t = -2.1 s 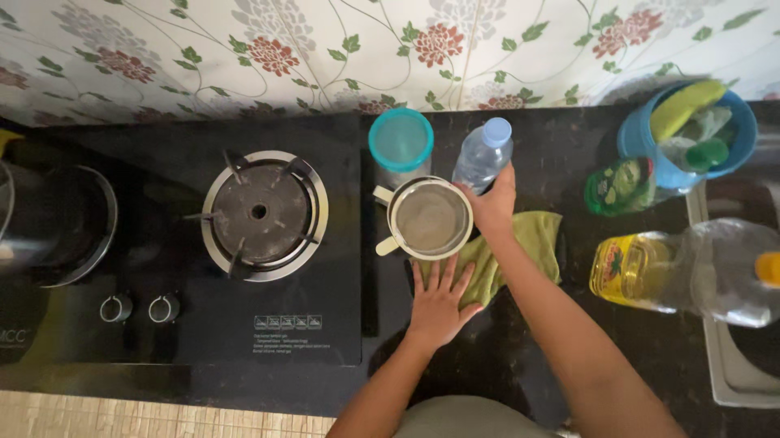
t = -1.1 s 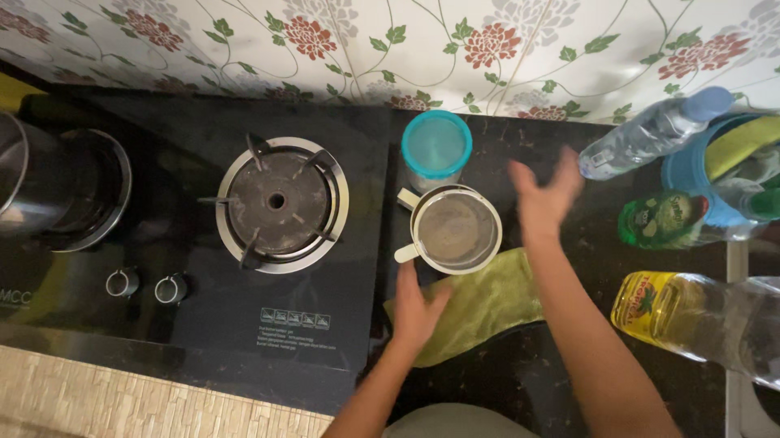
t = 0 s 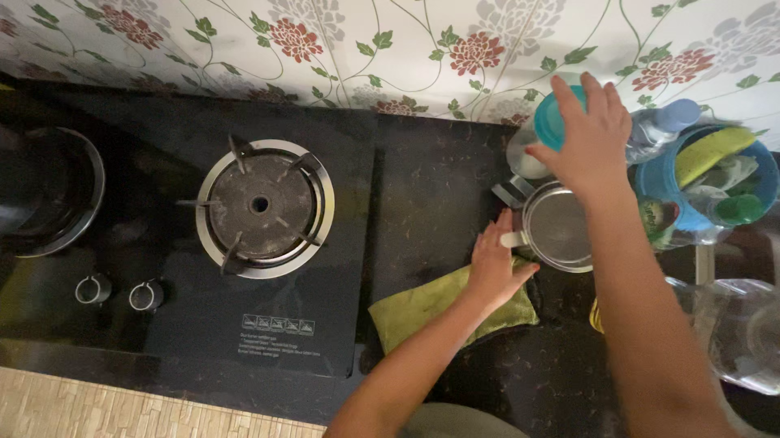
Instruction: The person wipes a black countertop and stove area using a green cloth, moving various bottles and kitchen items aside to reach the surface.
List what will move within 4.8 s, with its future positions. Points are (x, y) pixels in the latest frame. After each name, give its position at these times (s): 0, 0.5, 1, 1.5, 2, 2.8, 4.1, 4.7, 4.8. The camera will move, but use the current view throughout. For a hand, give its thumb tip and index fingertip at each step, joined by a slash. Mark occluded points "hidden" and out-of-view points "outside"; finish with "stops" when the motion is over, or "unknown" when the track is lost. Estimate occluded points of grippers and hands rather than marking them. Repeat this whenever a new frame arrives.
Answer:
green cleaning cloth: (445, 310) (430, 309) (409, 277) (407, 199) (375, 247) (341, 366) (258, 369) (261, 367) (273, 377)
clear plastic jar with teal lid: (548, 131) (525, 148) stops
metal mug with strainer on top: (562, 227) (542, 226) stops
left hand: (537, 266)/(502, 208) (443, 349)/(434, 305) (414, 333)/(397, 296) (441, 259)/(416, 227) (404, 296)/(372, 268) (355, 387)/(335, 352) (245, 355)/(244, 329) (229, 350)/(233, 318) (246, 366)/(255, 329)
right hand: (532, 157)/(553, 85) (473, 311)/(476, 290) (415, 238)/(449, 211) (415, 152)/(439, 125) (357, 218)/(339, 179) (342, 308)/(334, 269) (305, 369)/(326, 340) (310, 401)/(315, 362) (337, 415)/(342, 376)

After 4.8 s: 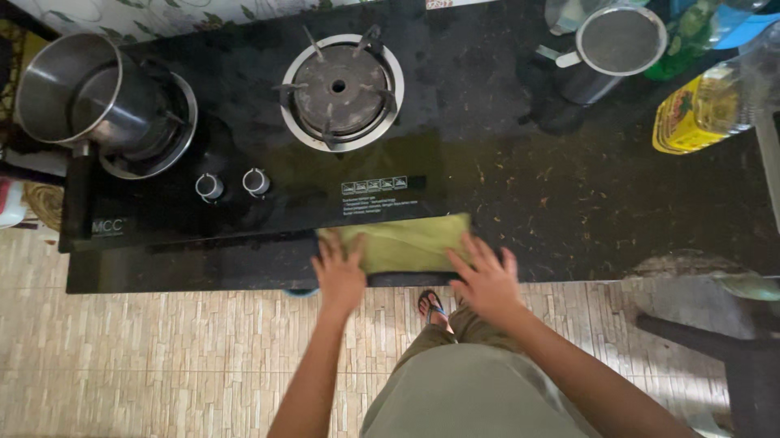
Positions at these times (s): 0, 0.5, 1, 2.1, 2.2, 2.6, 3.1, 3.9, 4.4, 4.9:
green cleaning cloth: (396, 243) (525, 255) (521, 251) (510, 273) (510, 282) (515, 281) (499, 254) (613, 226) (621, 226) (499, 217)
left hand: (355, 265)/(357, 232) (471, 280)/(484, 248) (480, 280)/(480, 245) (443, 311)/(460, 274) (444, 317)/(459, 286) (436, 262)/(437, 250) (471, 287)/(460, 245) (582, 258)/(569, 209) (592, 257)/(580, 209) (467, 241)/(442, 210)
right hand: (452, 283)/(450, 249) (588, 259)/(601, 248) (560, 251)/(592, 225) (591, 304)/(580, 279) (592, 313)/(583, 296) (607, 257)/(620, 230) (513, 260)/(525, 229) (625, 228)/(646, 195) (632, 224)/(656, 194) (503, 229)/(514, 193)

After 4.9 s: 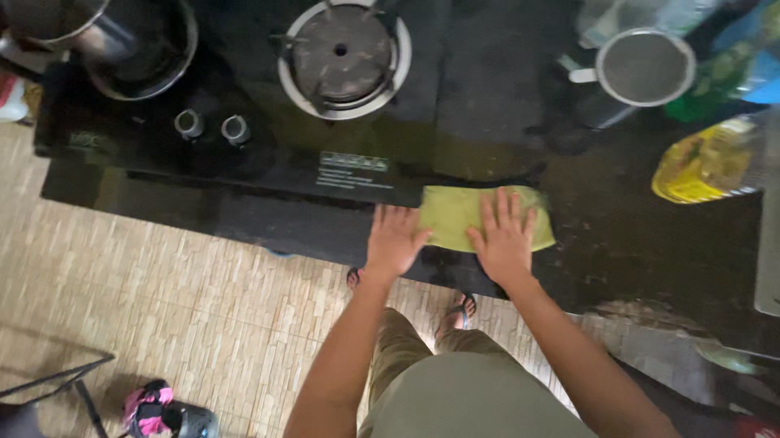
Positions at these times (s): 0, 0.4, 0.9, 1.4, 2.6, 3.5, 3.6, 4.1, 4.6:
green cleaning cloth: (469, 218) (373, 224) (343, 215) (380, 221) (352, 240) (385, 117) (396, 107) (427, 34) (421, 30)
left hand: (433, 235)/(416, 199) (339, 212)/(326, 193) (317, 208)/(311, 188) (354, 234)/(345, 198) (278, 216)/(293, 213) (386, 196)/(375, 132) (399, 189)/(385, 127) (464, 126)/(438, 64) (471, 95)/(440, 41)
right hand: (471, 230)/(489, 196) (374, 247)/(384, 211) (345, 226)/(358, 203) (400, 209)/(423, 190) (421, 222)/(417, 212) (397, 112)/(420, 76) (409, 103)/(426, 65) (433, 32)/outside (416, 9)/outside

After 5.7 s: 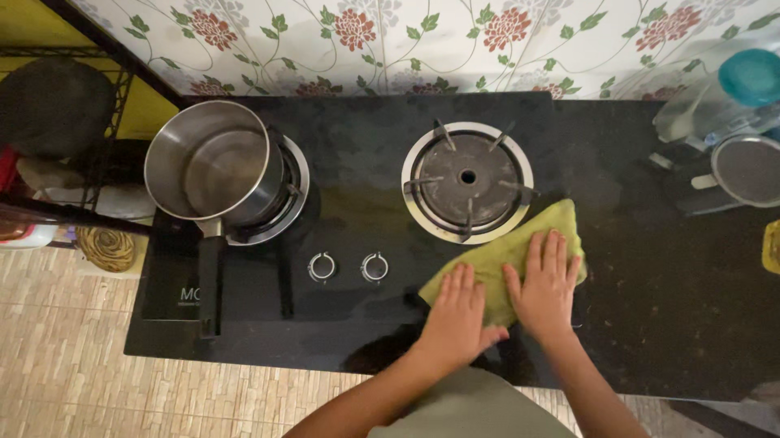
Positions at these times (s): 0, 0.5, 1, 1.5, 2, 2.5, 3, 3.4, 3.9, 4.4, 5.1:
green cleaning cloth: (506, 259) (426, 234) (368, 180) (351, 137) (373, 111) (454, 105) (436, 100) (363, 154) (358, 203) (444, 249) (494, 281)
left hand: (507, 338)/(481, 281) (414, 225)/(397, 202) (360, 181)/(346, 159) (343, 148)/(329, 134) (367, 136)/(344, 114) (424, 129)/(430, 104) (406, 120)/(406, 92) (368, 195)/(354, 162) (346, 237)/(346, 205) (407, 256)/(414, 242) (462, 311)/(468, 292)
right hand: (507, 267)/(540, 233) (412, 295)/(432, 257) (365, 233)/(374, 211) (360, 172)/(368, 170) (415, 116)/(413, 114) (507, 113)/(507, 111) (483, 98)/(482, 97) (381, 134)/(383, 138) (383, 236)/(384, 235) (487, 275)/(495, 272) (525, 283)/(523, 260)

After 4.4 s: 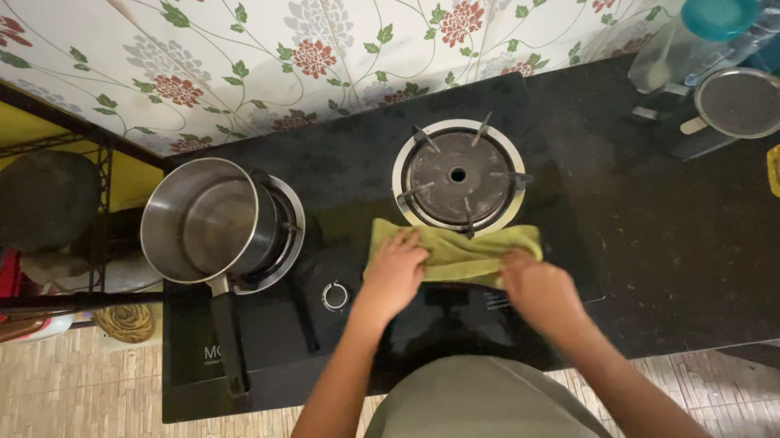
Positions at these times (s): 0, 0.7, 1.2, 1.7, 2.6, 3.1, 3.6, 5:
green cleaning cloth: (456, 255) (512, 277) (537, 220) (544, 179) (540, 172) (558, 241) (531, 282) (459, 307)
left hand: (421, 270)/(425, 255) (488, 314)/(489, 293) (552, 287)/(547, 246) (598, 252)/(573, 207) (601, 237)/(581, 196) (577, 317)/(575, 274) (522, 349)/(519, 312) (443, 352)/(417, 316)
right hand: (504, 272)/(511, 268) (544, 273)/(537, 251) (538, 186)/(540, 157) (520, 150)/(515, 122) (519, 126)/(528, 95) (559, 188)/(578, 158) (537, 245)/(562, 213) (471, 317)/(496, 274)

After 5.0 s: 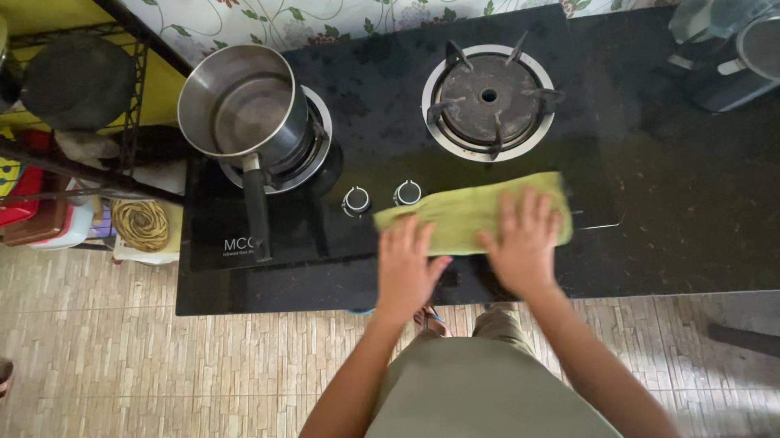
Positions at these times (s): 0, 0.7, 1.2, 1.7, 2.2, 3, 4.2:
green cleaning cloth: (469, 219) (469, 213) (531, 179) (552, 158) (563, 101) (555, 62) (528, 183)
left hand: (450, 258)/(428, 224) (461, 258)/(429, 220) (540, 251)/(513, 192) (581, 244)/(554, 176) (618, 188)/(585, 129) (625, 168)/(599, 114) (505, 207)/(481, 181)
right hand: (480, 232)/(509, 191) (482, 231)/(505, 190) (539, 167)/(566, 130) (569, 147)/(585, 113) (568, 74)/(578, 42) (524, 53)/(536, 16) (529, 207)/(554, 177)

